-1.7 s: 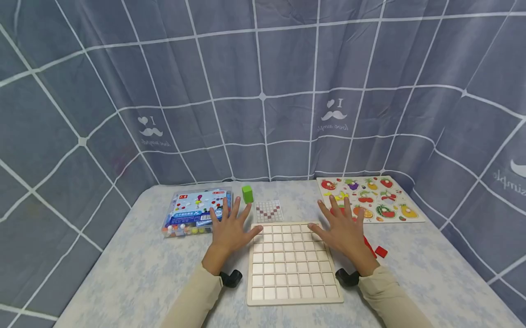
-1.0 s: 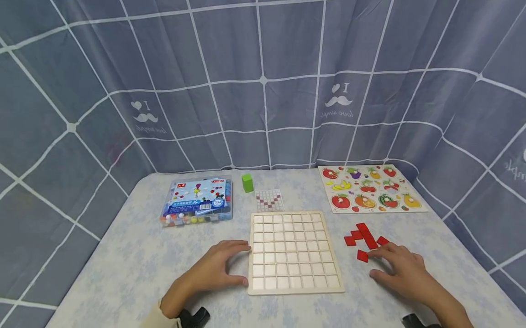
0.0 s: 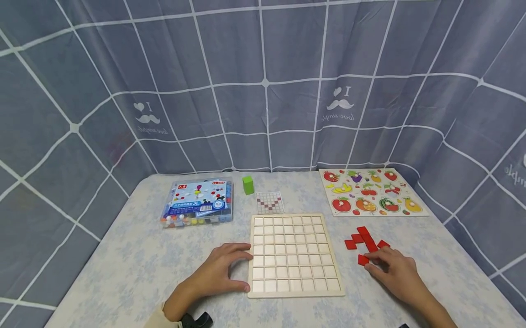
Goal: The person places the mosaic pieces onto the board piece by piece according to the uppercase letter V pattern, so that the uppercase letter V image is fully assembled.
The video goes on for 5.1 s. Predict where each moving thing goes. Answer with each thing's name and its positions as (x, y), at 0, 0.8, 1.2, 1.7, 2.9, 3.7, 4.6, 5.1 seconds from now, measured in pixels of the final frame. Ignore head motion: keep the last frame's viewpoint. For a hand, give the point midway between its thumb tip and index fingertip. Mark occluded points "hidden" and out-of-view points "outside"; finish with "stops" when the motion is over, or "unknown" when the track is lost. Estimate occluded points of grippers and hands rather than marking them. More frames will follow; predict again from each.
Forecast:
red square mosaic tile: (363, 260) (292, 231) (261, 236) (260, 239) stops
right hand: (363, 265) (292, 234) (260, 237) (259, 240) (258, 241) (348, 247) (348, 247) (343, 240)

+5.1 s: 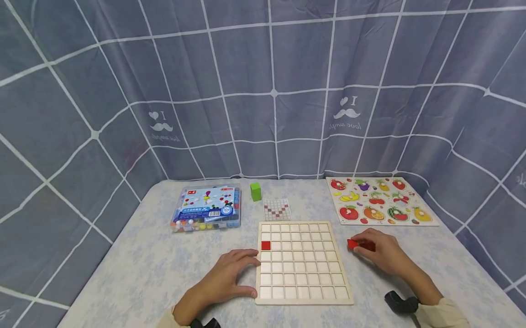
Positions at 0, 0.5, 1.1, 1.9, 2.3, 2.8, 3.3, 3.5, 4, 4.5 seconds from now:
red square mosaic tile: (353, 244) (321, 238) (278, 255) stops
right hand: (351, 247) (318, 241) (276, 259) (273, 258) (272, 259) (274, 258) (273, 258) (274, 258) (277, 249) (344, 246)

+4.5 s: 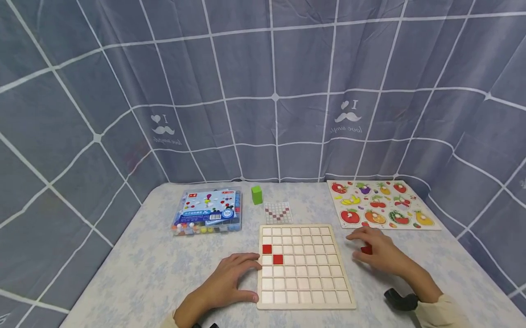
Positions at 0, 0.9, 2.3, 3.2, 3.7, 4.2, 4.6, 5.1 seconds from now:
red square mosaic tile: (366, 250) (368, 254) (323, 249) (290, 268) stops
right hand: (345, 249) (366, 256) (322, 252) (289, 271) stops

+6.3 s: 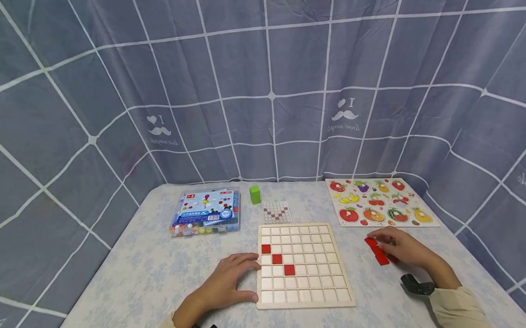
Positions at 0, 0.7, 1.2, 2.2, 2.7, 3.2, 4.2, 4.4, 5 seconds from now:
red square mosaic tile: (371, 241) (372, 238) (373, 236) (374, 236) (346, 239) (311, 268) (302, 281) stops
right hand: (371, 243) (371, 239) (373, 240) (374, 240) (347, 243) (311, 272) (302, 286) stops

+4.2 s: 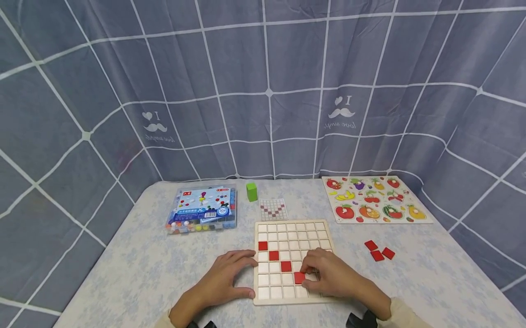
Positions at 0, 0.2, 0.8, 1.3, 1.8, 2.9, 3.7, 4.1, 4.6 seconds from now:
red square mosaic tile: (371, 245) (371, 245) (371, 245) (371, 245) (371, 245) (371, 244) (373, 240) (372, 235) (347, 242)
right hand: (299, 282) (299, 282) (299, 283) (296, 281) (301, 276) (369, 246) (372, 244) (370, 239) (346, 245)

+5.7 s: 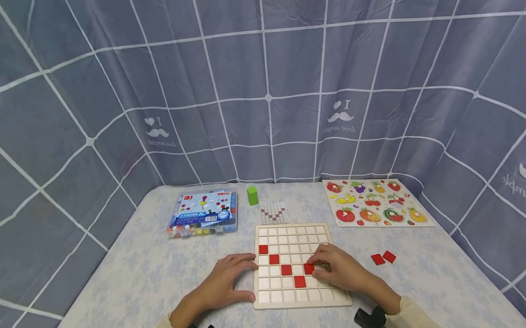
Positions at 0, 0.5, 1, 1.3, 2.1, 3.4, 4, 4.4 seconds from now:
red square mosaic tile: (378, 259) (378, 259) (378, 259) (378, 259) (378, 259) (376, 257) (343, 244) (320, 250)
right hand: (306, 271) (306, 271) (306, 273) (307, 269) (374, 261) (375, 260) (341, 248) (319, 252)

